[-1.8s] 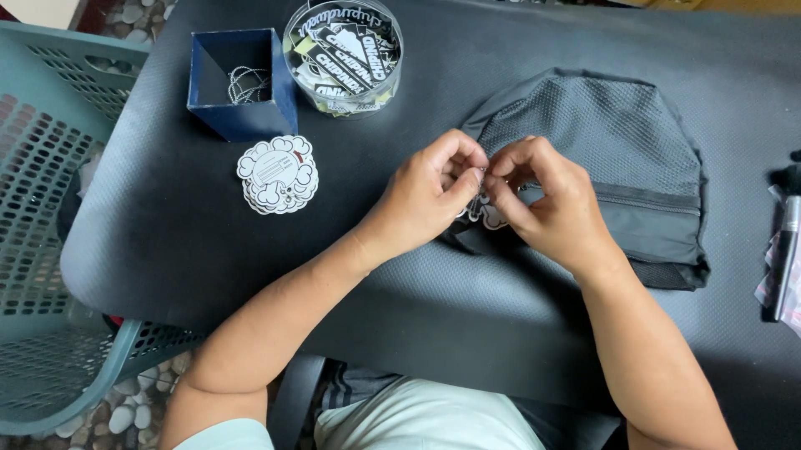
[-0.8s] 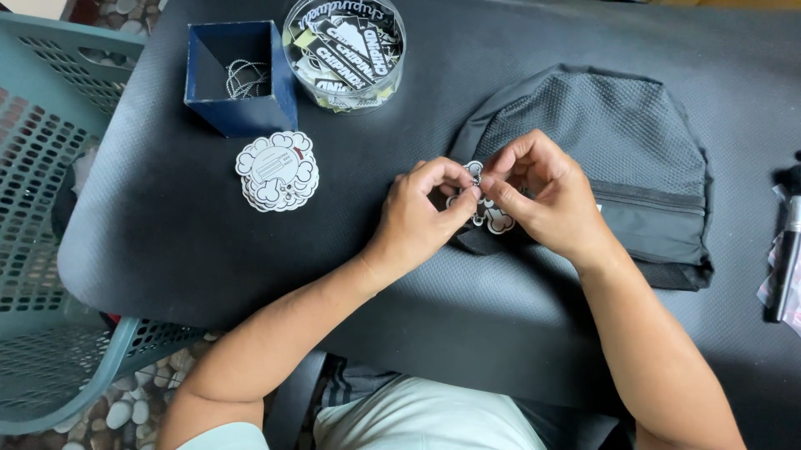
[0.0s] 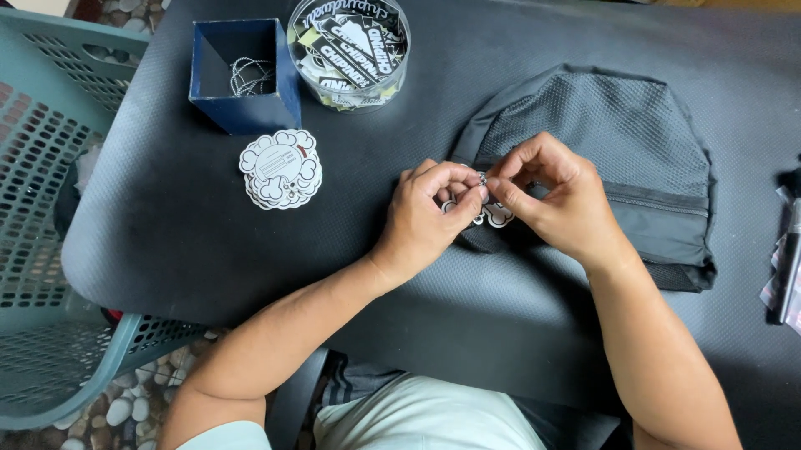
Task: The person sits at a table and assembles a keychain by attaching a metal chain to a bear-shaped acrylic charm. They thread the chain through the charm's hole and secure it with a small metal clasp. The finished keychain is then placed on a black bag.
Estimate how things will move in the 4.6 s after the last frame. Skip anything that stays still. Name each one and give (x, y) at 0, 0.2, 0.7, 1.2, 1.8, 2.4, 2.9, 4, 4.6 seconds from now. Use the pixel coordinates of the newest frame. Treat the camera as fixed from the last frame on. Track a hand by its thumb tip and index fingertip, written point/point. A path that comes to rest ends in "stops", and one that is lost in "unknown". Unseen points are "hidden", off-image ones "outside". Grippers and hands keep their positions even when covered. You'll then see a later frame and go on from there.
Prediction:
metal ball chain: (483, 184) (482, 183) (484, 182) (479, 186) (482, 181) (481, 179) (488, 175) (488, 178) (488, 219)
left hand: (478, 194)/(477, 186) (478, 193)/(477, 184) (482, 191)/(476, 183) (474, 192)/(472, 182) (479, 184)/(471, 182) (477, 185)/(473, 182) (482, 186)/(475, 183) (490, 193)/(485, 187) (479, 223)/(479, 217)
right hand: (491, 186)/(503, 175) (491, 188)/(502, 178) (498, 185)/(497, 169) (484, 195)/(489, 173) (496, 175)/(493, 166) (484, 185)/(488, 181) (512, 161)/(510, 168) (496, 179)/(490, 173) (494, 236)/(497, 217)

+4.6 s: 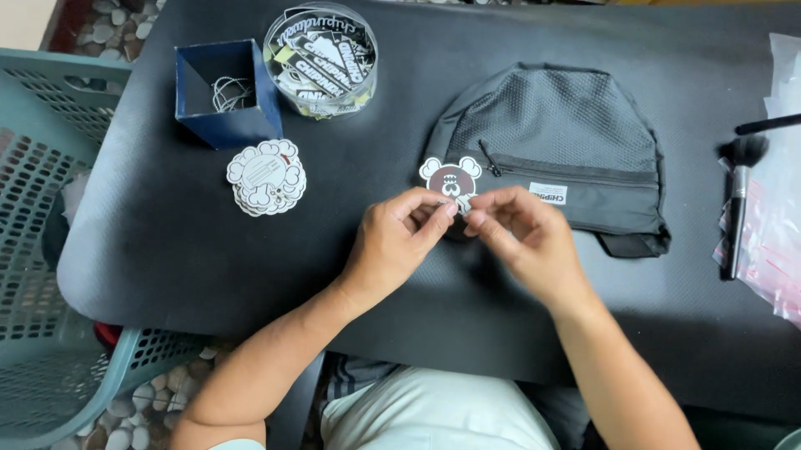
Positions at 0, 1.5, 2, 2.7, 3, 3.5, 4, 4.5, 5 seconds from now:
metal ball chain: (462, 205) (446, 236) (447, 234) (446, 240) (445, 239) (446, 238) stops
left hand: (453, 209)/(454, 204) (439, 243)/(437, 240) (439, 246)/(439, 241) (437, 248)/(435, 246) (436, 252)/(435, 248) (439, 256)/(436, 253) (436, 257)/(438, 252) (442, 256)/(438, 253) (434, 251)/(432, 251)
right hand: (468, 220)/(470, 203) (460, 261)/(459, 262) (461, 250)/(459, 248) (459, 265)/(456, 267) (459, 260)/(453, 265) (456, 263)/(451, 255) (447, 258)/(444, 248) stops

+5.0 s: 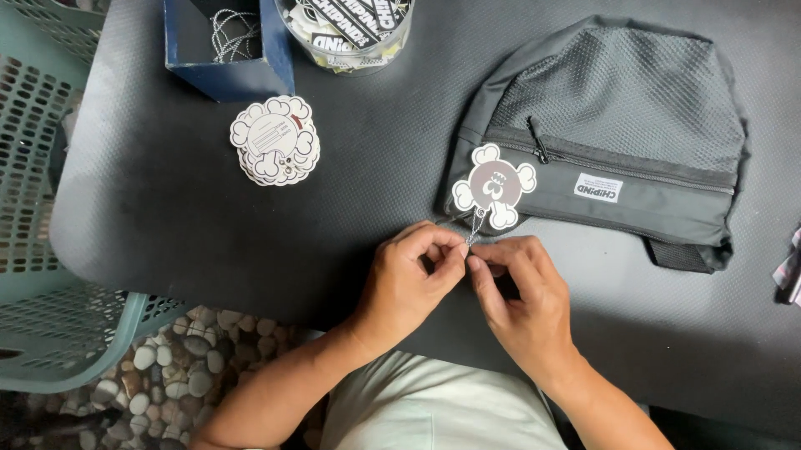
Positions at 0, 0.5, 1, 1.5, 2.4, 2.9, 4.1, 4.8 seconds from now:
metal ball chain: (474, 231) (477, 231) (478, 229) (481, 229) (483, 229) stops
left hand: (460, 250)/(457, 250) (462, 246)/(467, 246) (465, 247)/(466, 246) (471, 243)/(472, 242) (472, 242)/(477, 238) (475, 242)/(482, 238) (478, 241)/(487, 237) (477, 243)/(478, 242)
right hand: (475, 263)/(476, 254) (478, 248)/(476, 246) (483, 239)/(483, 247) (492, 236)/(488, 244) (493, 243)/(494, 239) (491, 242)/(494, 240) (493, 238)/(503, 239) (496, 240)/(497, 248)

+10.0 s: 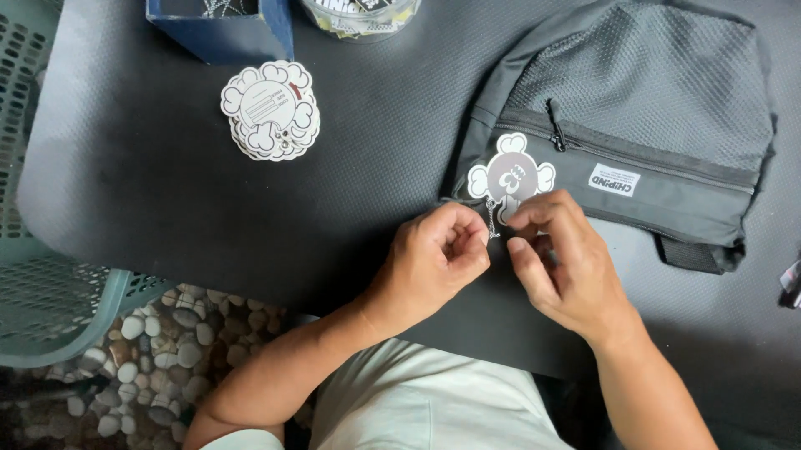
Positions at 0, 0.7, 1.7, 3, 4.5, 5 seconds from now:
right hand: (518, 235)/(515, 225) (507, 237)/(509, 237) (504, 239)/(508, 226) (500, 234)/(494, 228) (506, 241)/(510, 249) (501, 241)/(500, 232)

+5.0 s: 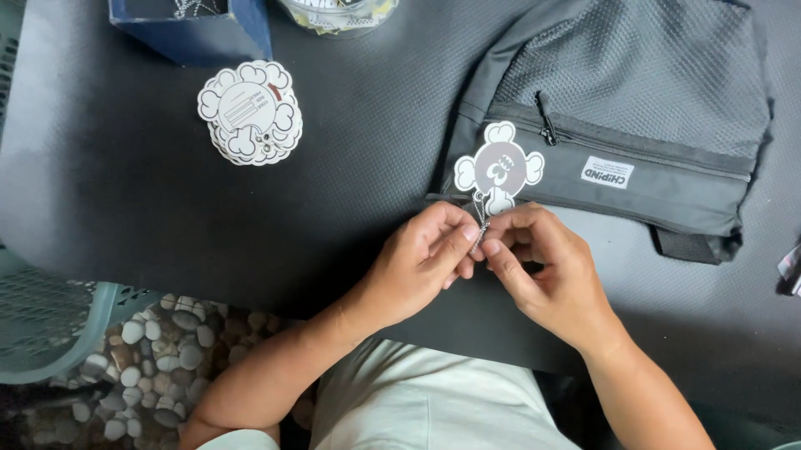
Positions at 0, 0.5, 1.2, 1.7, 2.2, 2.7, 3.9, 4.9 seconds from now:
skull-and-bones cartoon charm: (499, 166) (499, 169) (500, 168) (501, 173) (499, 171) (507, 168) (502, 124) (510, 113)
metal ball chain: (481, 222) (482, 224) (481, 220) (480, 224) (479, 220) (482, 209) (490, 169) (490, 169)
left hand: (475, 229)/(480, 238) (479, 231)/(481, 240) (467, 235)/(471, 238) (472, 242)/(469, 246) (468, 238)/(466, 247) (466, 213)/(457, 214) (475, 112)/(448, 119) (530, 44)/(499, 35)
right hand: (490, 241)/(489, 230) (494, 235)/(487, 232) (491, 236)/(488, 232) (486, 235)/(492, 235) (503, 221)/(539, 153) (541, 163)/(525, 134) (636, 115)/(661, 75) (800, 150)/outside

